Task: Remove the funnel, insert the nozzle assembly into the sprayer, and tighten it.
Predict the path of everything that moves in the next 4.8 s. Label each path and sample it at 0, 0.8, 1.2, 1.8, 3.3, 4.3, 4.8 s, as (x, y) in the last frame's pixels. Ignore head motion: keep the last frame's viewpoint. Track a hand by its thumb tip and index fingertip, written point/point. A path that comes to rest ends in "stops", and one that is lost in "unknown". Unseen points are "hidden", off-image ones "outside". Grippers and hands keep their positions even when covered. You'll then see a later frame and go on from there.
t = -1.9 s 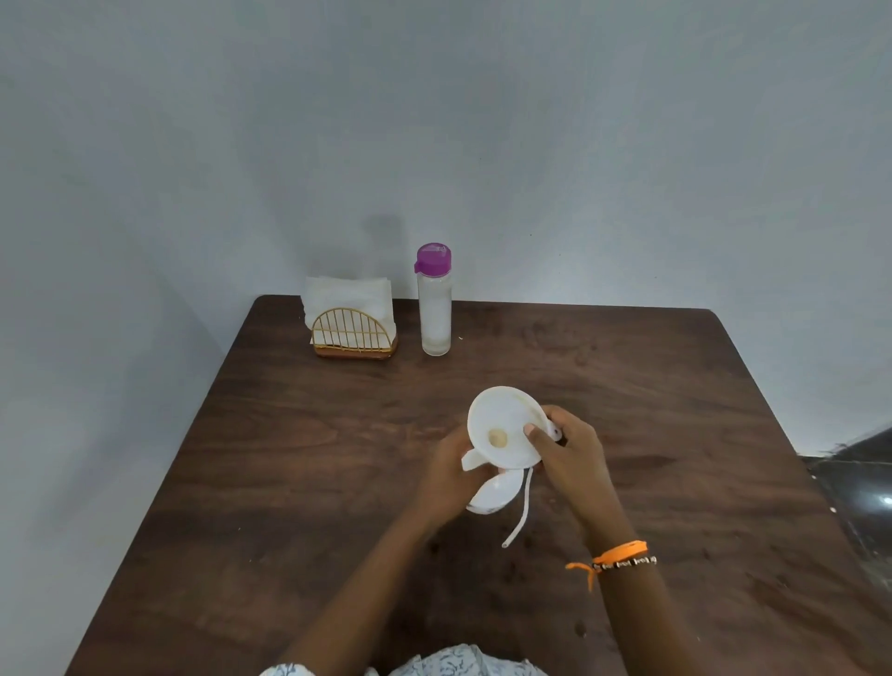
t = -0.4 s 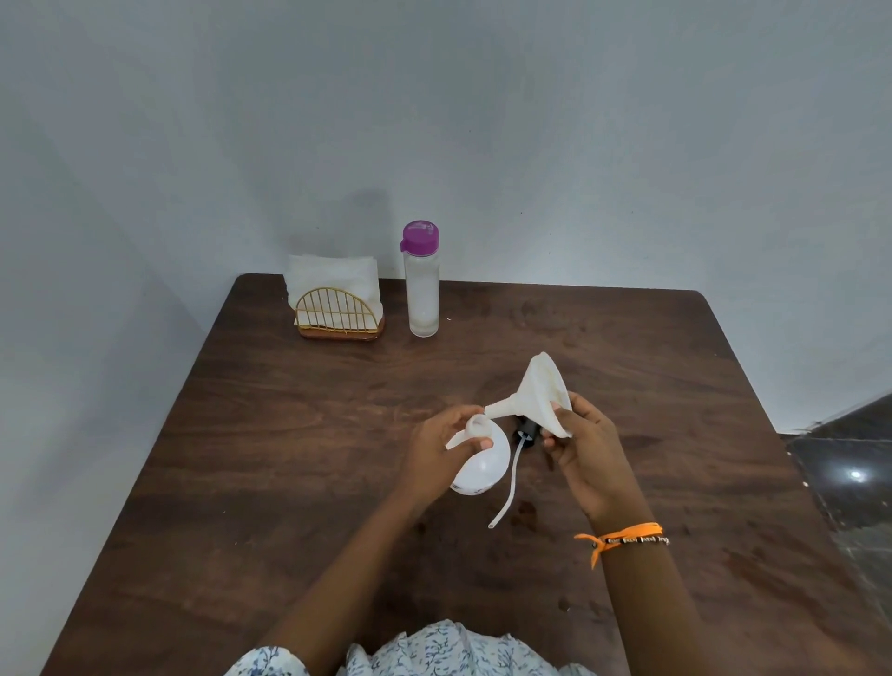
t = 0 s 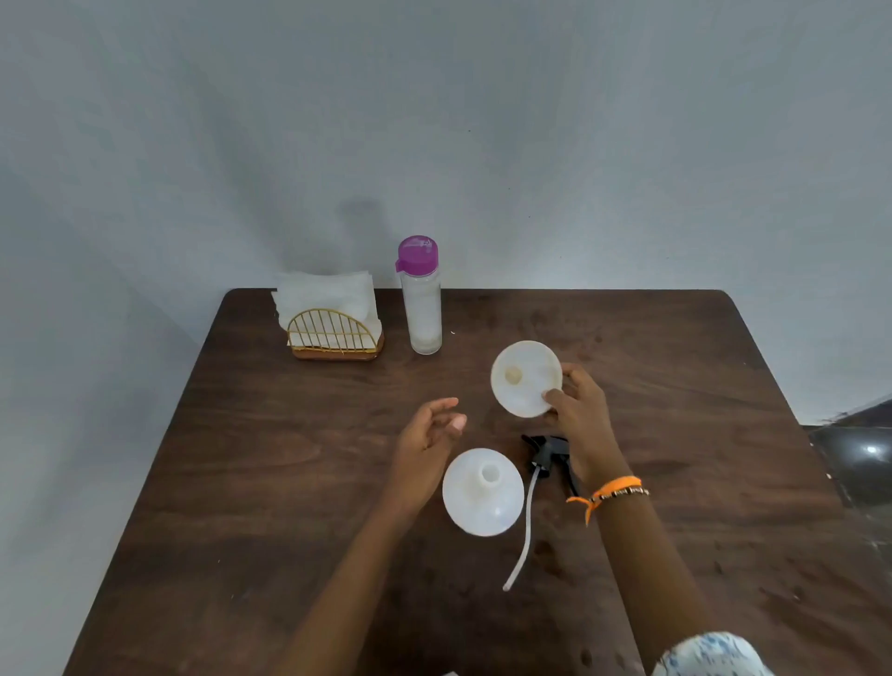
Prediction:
white plastic funnel: (525, 378) (475, 324) (487, 327) stops
white spray bottle: (484, 492) (484, 492) (484, 492) (487, 493) (489, 501) (484, 510) (480, 509)
black trigger nozzle with tube: (548, 453) (548, 453) (548, 453) (543, 446) (584, 310) (485, 434) (500, 449)
left hand: (466, 415)/(462, 396) (472, 392)/(478, 379) (462, 419)/(470, 402) (495, 499)/(501, 464) (501, 485)/(503, 465) (490, 491)/(500, 471) (483, 487)/(490, 481)
right hand: (545, 394)/(538, 370) (498, 330)/(492, 305) (540, 367)/(533, 359) (517, 451)/(557, 456) (561, 376)/(554, 353) (481, 482)/(484, 460) (452, 481)/(488, 472)

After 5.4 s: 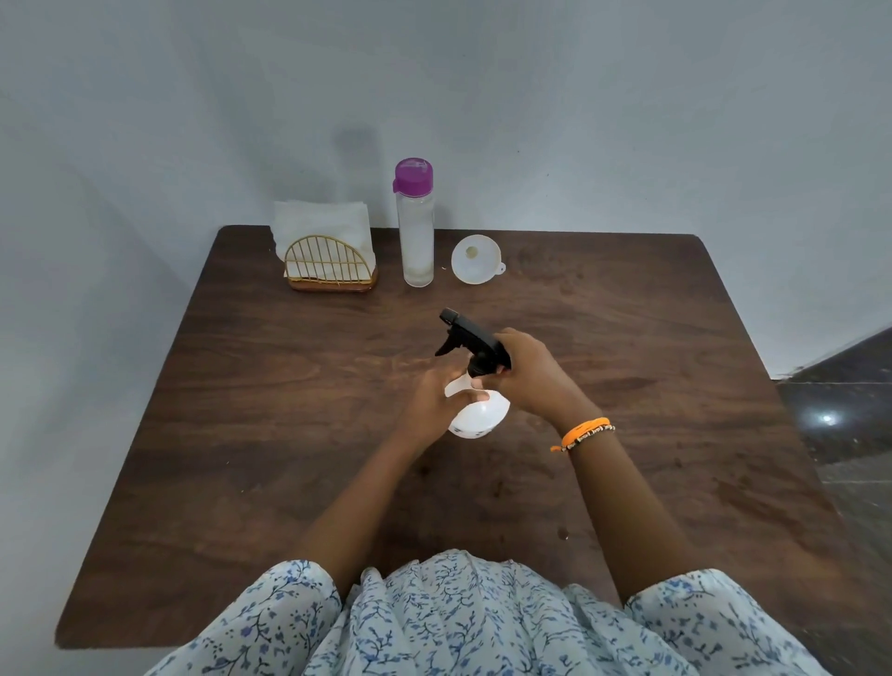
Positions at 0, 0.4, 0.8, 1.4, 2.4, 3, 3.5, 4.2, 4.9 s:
black trigger nozzle with tube: (474, 343) (482, 339) (481, 343) (481, 335) (505, 326) (495, 313) (474, 338) (476, 346) (488, 346)
left hand: (488, 390)/(488, 374) (470, 386)/(481, 379) (475, 385)/(480, 382) (485, 386)/(481, 377) (477, 384)/(482, 377) (483, 390)/(478, 373) (470, 389)/(475, 371) (481, 390)/(479, 371) (466, 387)/(473, 372)
right hand: (473, 379)/(477, 364) (451, 371)/(486, 369) (448, 375)/(479, 368) (467, 368)/(474, 353) (466, 378)/(490, 364) (479, 335)/(480, 329) (462, 365)/(473, 358) (487, 377)/(474, 361) (457, 377)/(468, 358)

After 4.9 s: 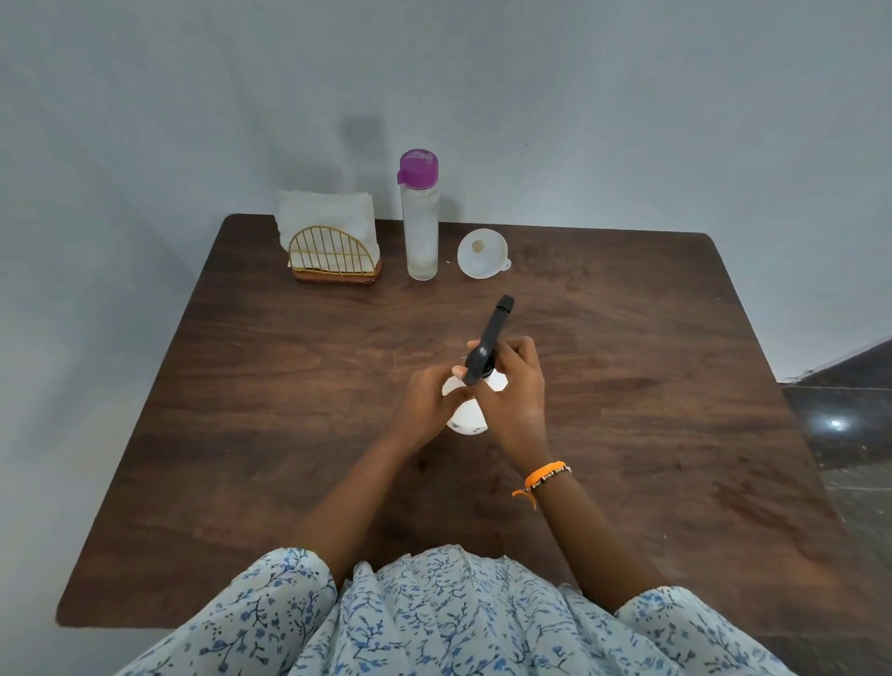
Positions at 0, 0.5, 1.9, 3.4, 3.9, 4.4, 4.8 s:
white spray bottle: (470, 408) (470, 408) (483, 404) (470, 487) (471, 487) (550, 467) (593, 452)
black trigger nozzle with tube: (488, 342) (490, 346) (494, 348) (445, 371) (458, 371) (588, 363) (639, 353)
left hand: (466, 383)/(473, 368) (463, 383)/(473, 366) (482, 434)/(487, 356) (388, 402)/(400, 409) (405, 415)/(409, 416) (491, 404)/(494, 410) (534, 385)/(540, 389)
right hand: (456, 372)/(467, 353) (462, 369)/(486, 364) (482, 380)/(467, 364) (420, 383)/(419, 384) (434, 384)/(430, 386) (561, 358)/(557, 367) (611, 347)/(608, 359)

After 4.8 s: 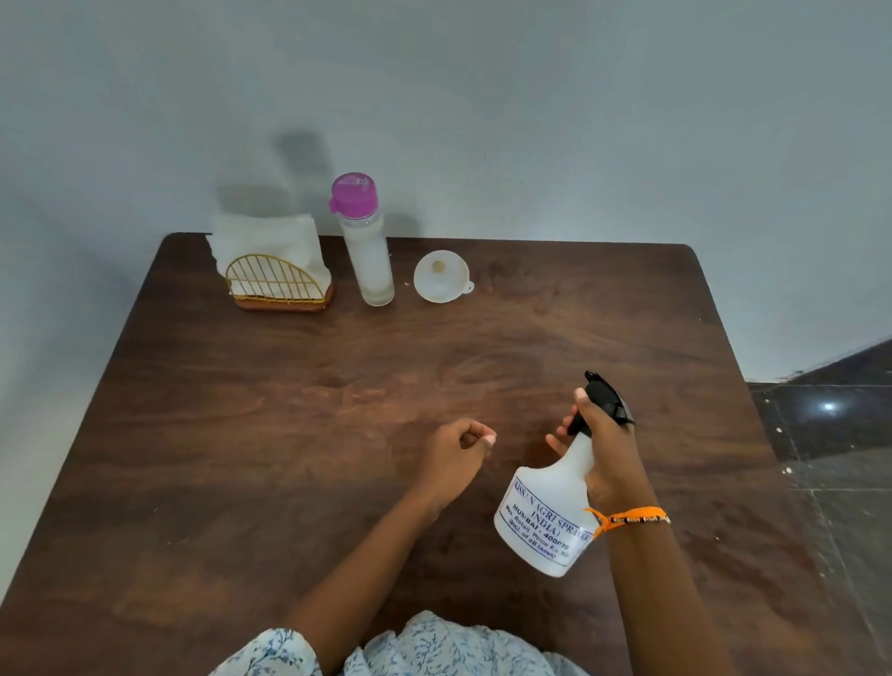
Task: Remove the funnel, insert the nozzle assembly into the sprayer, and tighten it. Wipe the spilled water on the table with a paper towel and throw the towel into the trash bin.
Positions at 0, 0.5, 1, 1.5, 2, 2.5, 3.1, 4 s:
white spray bottle: (549, 513) (556, 499) (568, 523) (556, 502) (580, 363) (532, 261) (521, 270) (519, 269)
black trigger nozzle with tube: (602, 400) (615, 384) (594, 391) (606, 383) (617, 284) (556, 193) (533, 206) (528, 208)
left hand: (489, 434)/(495, 437) (504, 426)/(516, 424) (492, 425)/(505, 423) (493, 421)/(508, 419) (500, 387)/(510, 384) (491, 348)/(501, 345) (475, 322)/(484, 321) (315, 342)/(330, 332)
right hand: (572, 392)/(568, 406) (583, 380)/(579, 392) (560, 391)/(556, 395) (572, 380)/(570, 389) (589, 281)/(591, 267) (533, 218)/(539, 187) (515, 228)/(529, 204) (360, 313)/(357, 308)

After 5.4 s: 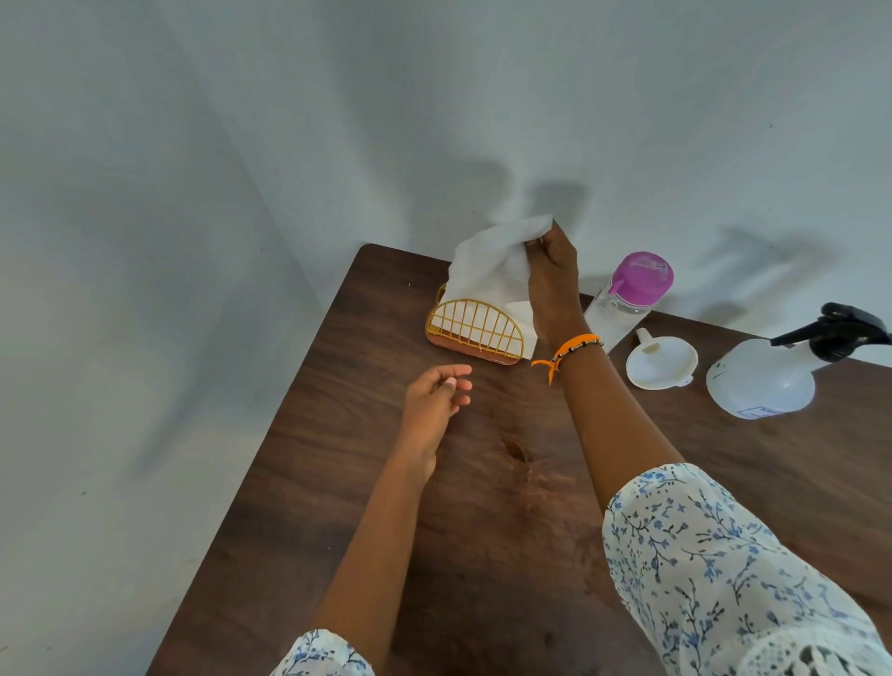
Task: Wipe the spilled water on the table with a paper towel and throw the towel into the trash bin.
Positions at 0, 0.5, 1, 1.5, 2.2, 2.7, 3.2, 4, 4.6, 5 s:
white paper towel: (495, 259) (502, 263) (493, 492) (596, 467) (578, 433) (468, 443) (493, 586) (587, 464) (871, 629) (733, 490)
left hand: (450, 380)/(469, 368) (452, 364)/(473, 358) (481, 479)/(501, 478) (499, 523)/(529, 527) (461, 498)/(476, 485) (433, 491)/(443, 478) (454, 493)/(469, 481) (531, 498)/(557, 498) (690, 544)/(724, 556) (708, 540)/(741, 548)
right hand: (528, 240)/(509, 236) (526, 245)/(526, 226) (513, 495)/(500, 479) (603, 477)/(610, 459) (589, 461)/(578, 420) (476, 461)/(465, 442) (510, 616)/(484, 575) (593, 478)/(584, 450) (891, 652)/(885, 605) (747, 501)/(740, 492)

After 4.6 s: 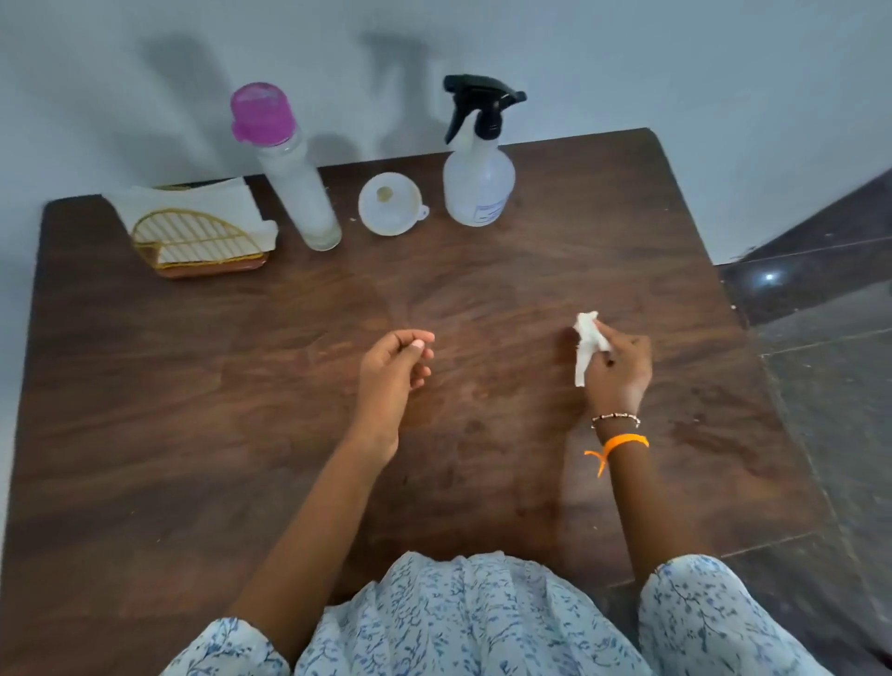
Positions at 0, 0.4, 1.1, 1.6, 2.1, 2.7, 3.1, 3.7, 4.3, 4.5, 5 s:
white paper towel: (588, 343) (481, 289) (440, 293) (592, 332) (460, 383) (476, 414) (489, 476) (628, 467) (815, 349) (808, 326) (729, 311)
left hand: (416, 345)/(434, 340) (446, 335)/(464, 329) (424, 345)/(440, 332) (438, 362)/(457, 353) (395, 362)/(409, 350) (421, 416)/(441, 413) (461, 442)/(481, 437) (614, 467)/(626, 445) (794, 355)/(823, 354) (828, 327)/(849, 322) (719, 305)/(724, 304)
right hand: (600, 351)/(594, 321) (492, 292)/(488, 289) (464, 313)/(437, 294) (584, 362)/(588, 325) (477, 392)/(451, 382) (482, 441)/(469, 418) (498, 466)/(476, 447) (631, 468)/(632, 460) (805, 357)/(833, 331) (808, 328)/(821, 316) (732, 314)/(733, 307)

